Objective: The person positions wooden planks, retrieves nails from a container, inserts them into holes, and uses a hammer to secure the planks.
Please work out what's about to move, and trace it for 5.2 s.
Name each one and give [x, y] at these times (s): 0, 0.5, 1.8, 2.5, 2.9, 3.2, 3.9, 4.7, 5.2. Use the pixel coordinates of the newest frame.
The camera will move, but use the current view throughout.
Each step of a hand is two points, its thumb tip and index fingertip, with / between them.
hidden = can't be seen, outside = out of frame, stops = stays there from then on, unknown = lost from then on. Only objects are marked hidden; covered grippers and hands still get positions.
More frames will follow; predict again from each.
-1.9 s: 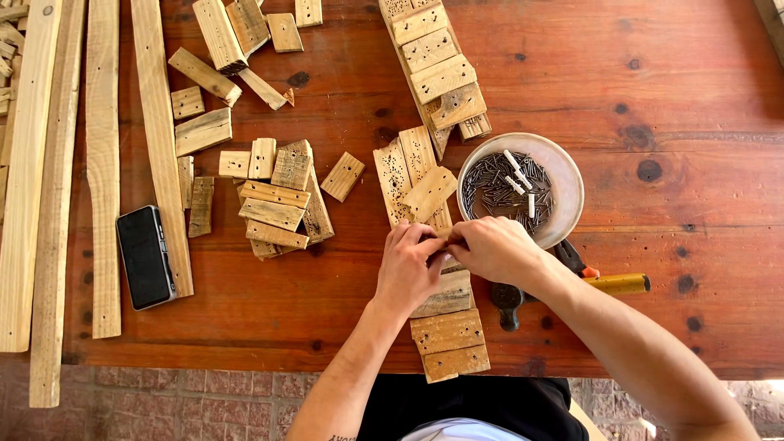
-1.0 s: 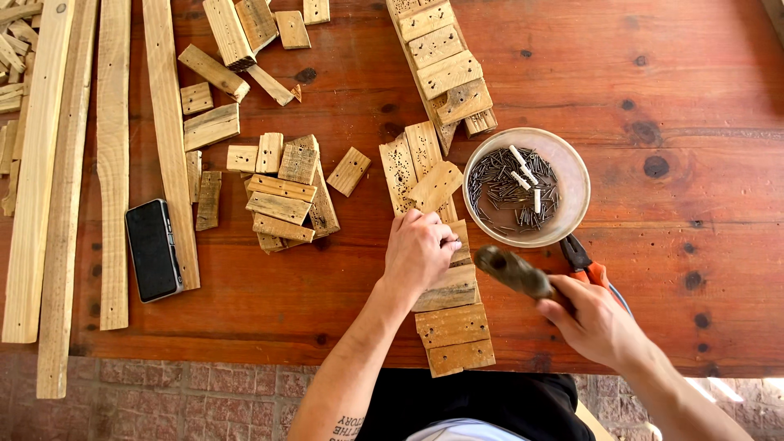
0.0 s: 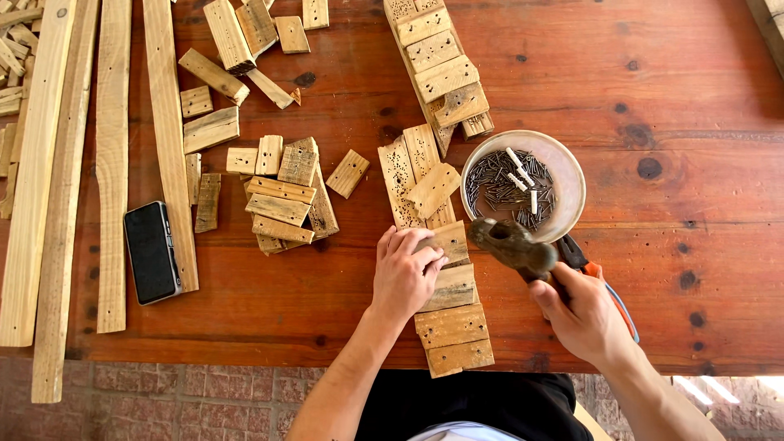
hammer with yellow handle: [541, 269] [524, 275] [539, 292] [538, 293] [538, 293] [538, 293] [538, 293] [555, 290] [479, 274]
small metal nail: hidden hidden hidden hidden hidden [432, 234] [405, 253] [413, 257] [410, 257]
left hand: [445, 258]/[439, 256] [445, 262]/[440, 258] [418, 255]/[407, 237] [420, 256]/[404, 237] [418, 256]/[404, 236] [408, 260]/[403, 238] [409, 264]/[408, 252] stops
right hand: [536, 285]/[544, 301] [513, 289]/[519, 288] [533, 304]/[536, 280] [492, 199]/[485, 196] [499, 191]/[476, 179] [434, 236]/[428, 234] [416, 259]/[412, 259] [557, 306]/[560, 281] [480, 289]/[482, 277]

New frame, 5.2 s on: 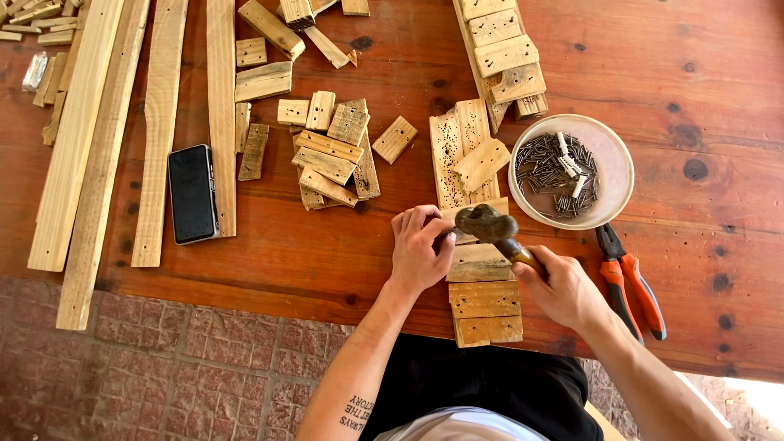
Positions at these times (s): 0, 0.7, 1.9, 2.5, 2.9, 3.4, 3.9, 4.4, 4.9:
hammer with yellow handle: [517, 254] [509, 249] [574, 286] [572, 292] [569, 294] [574, 290] stops
short wooden slat with rounded corner: [481, 164] [481, 164] [481, 164] [461, 190] [469, 189] [473, 189] [474, 200] [473, 218] [473, 218]
left hand: [451, 235]/[452, 228] [448, 243]/[447, 214] [459, 230]/[459, 231] [454, 204]/[462, 184] [471, 200]/[472, 180] [511, 205]/[487, 160] [518, 217]/[494, 180] [519, 234]/[496, 196] [516, 233]/[496, 190]
right hand: [518, 268]/[518, 258] [516, 262]/[517, 257] [583, 305]/[594, 281] [586, 299]/[597, 277] [585, 298]/[593, 277] [581, 283]/[588, 262] [570, 249]/[566, 234] [572, 204]/[573, 202] [551, 188]/[542, 182]

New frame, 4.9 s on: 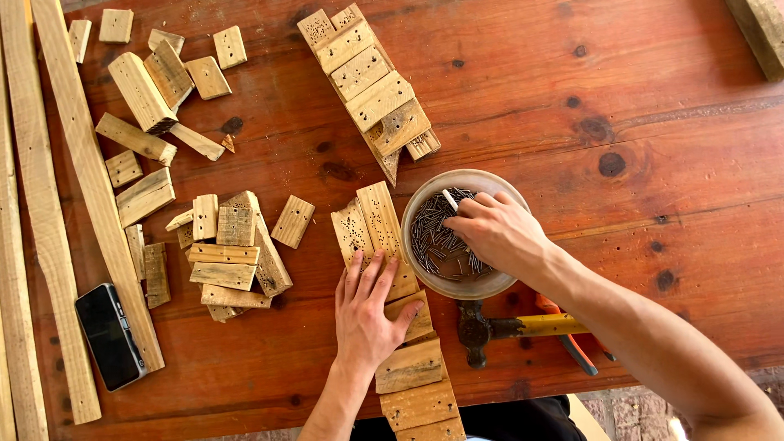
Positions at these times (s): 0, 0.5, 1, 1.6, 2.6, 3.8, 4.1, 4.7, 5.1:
hammer with yellow handle: [521, 326] [521, 326] [521, 326] [521, 326] [518, 320] [471, 300] [470, 300] [452, 295] [446, 296]
left hand: [423, 302]/[395, 256] [423, 301]/[389, 259] [419, 305]/[387, 263] [408, 303]/[387, 268] [403, 285]/[403, 277] [397, 287]/[394, 264] [388, 299]/[374, 257] [392, 294]/[388, 260] [392, 294]/[387, 259]
right hand: [457, 231]/[447, 226] [447, 229]/[452, 224] [400, 279]/[399, 279] [407, 282]/[405, 284] [513, 344]/[515, 302] [468, 319]/[469, 299] [467, 316]/[467, 301] [453, 316]/[458, 287] [449, 316]/[454, 284]

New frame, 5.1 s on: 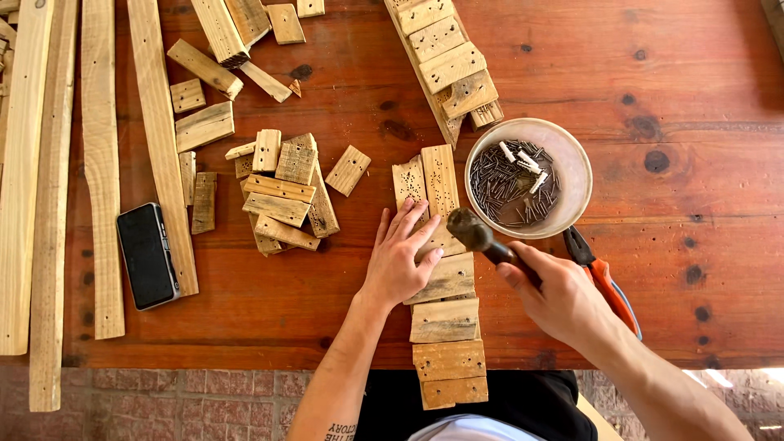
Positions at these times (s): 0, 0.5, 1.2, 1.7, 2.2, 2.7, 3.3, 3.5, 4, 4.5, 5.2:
hammer with yellow handle: [502, 255] [527, 274] [539, 289] [546, 287] stops
small metal nail: hidden hidden hidden hidden hidden hidden hidden hidden [467, 212] [405, 240] [402, 250]
left hand: [441, 253]/[441, 219] [446, 252]/[447, 221] [453, 249]/[458, 234] [440, 248]/[446, 235] [438, 246]/[446, 234] [438, 247]/[446, 235] [438, 247]/[446, 234] [438, 247]/[447, 235] [405, 255]/[416, 234] [397, 246]/[403, 237] [396, 254]/[402, 248]
right hand: [507, 271]/[512, 245] [529, 290]/[529, 268] [539, 300]/[542, 279] [507, 202]/[502, 199] [499, 204]/[498, 194] [505, 202]/[504, 200] [501, 207]/[502, 197] [500, 207]/[504, 199] [471, 219]/[464, 212] [415, 249]/[413, 248] [435, 265]/[431, 250]

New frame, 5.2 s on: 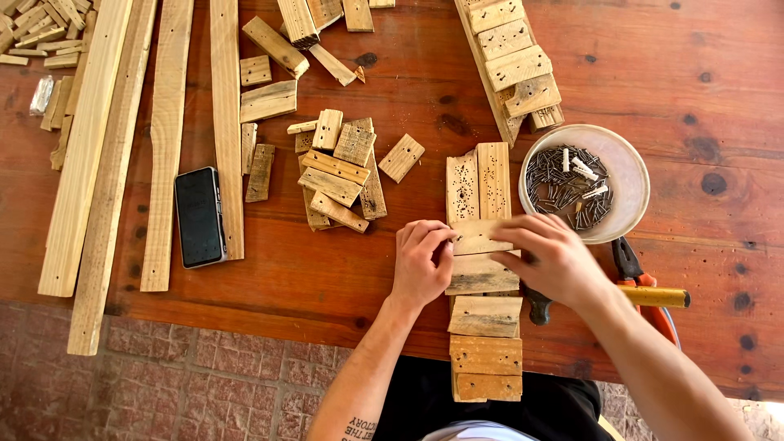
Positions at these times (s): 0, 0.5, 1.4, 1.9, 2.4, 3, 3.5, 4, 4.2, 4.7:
hammer with yellow handle: [594, 295] [586, 291] [516, 269] [535, 286] [527, 282] [557, 273] [591, 314] [590, 314] [589, 310] [589, 300]
small rectangular wooden slat with holes: [401, 158] [401, 158] [401, 158] [401, 158] [401, 158] [401, 158] [404, 156] [472, 193] [480, 205] [486, 204]
left hand: [449, 243]/[456, 237] [462, 245]/[458, 239] [457, 249]/[458, 244] [463, 306]/[460, 276] [465, 310]/[467, 275] [461, 303]/[467, 273] [420, 183]/[405, 155] [463, 215]/[466, 194] [473, 215]/[477, 209] [477, 211]/[487, 204]
right hand: [491, 256]/[489, 241] [592, 306]/[599, 280] [518, 287]/[522, 272] [543, 322]/[537, 294] [546, 302]/[557, 328] [572, 288]/[586, 318] [605, 336]/[619, 327] [603, 334]/[619, 319] [603, 329]/[621, 315] [600, 318]/[625, 301]

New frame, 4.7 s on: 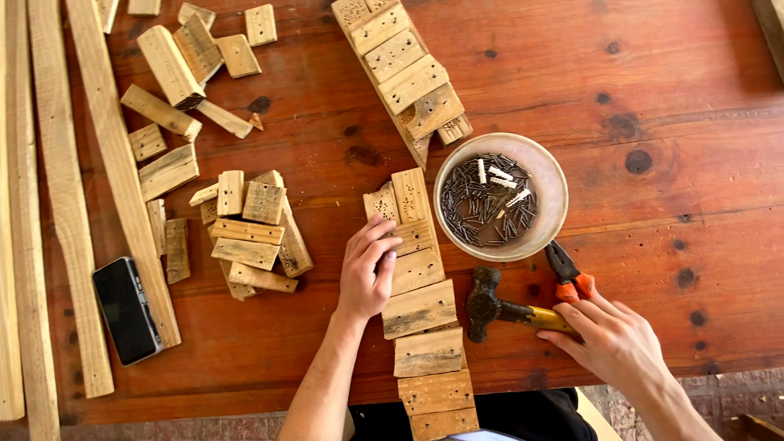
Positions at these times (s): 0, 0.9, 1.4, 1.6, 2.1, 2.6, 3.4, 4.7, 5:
hammer with yellow handle: [527, 315] [529, 310] [529, 310] [529, 310] [529, 310] [529, 310] [529, 310] [497, 280] [479, 269]
small metal nail: hidden hidden [429, 224] [415, 234] [411, 241] stops
right hand: [541, 331]/[561, 310] [475, 221]/[482, 221] [437, 229]/[429, 225] [424, 239]/[417, 237] [420, 243]/[412, 245] [423, 245]/[416, 249] [425, 244]/[418, 242] [510, 297]/[506, 298] [490, 287]/[491, 280]

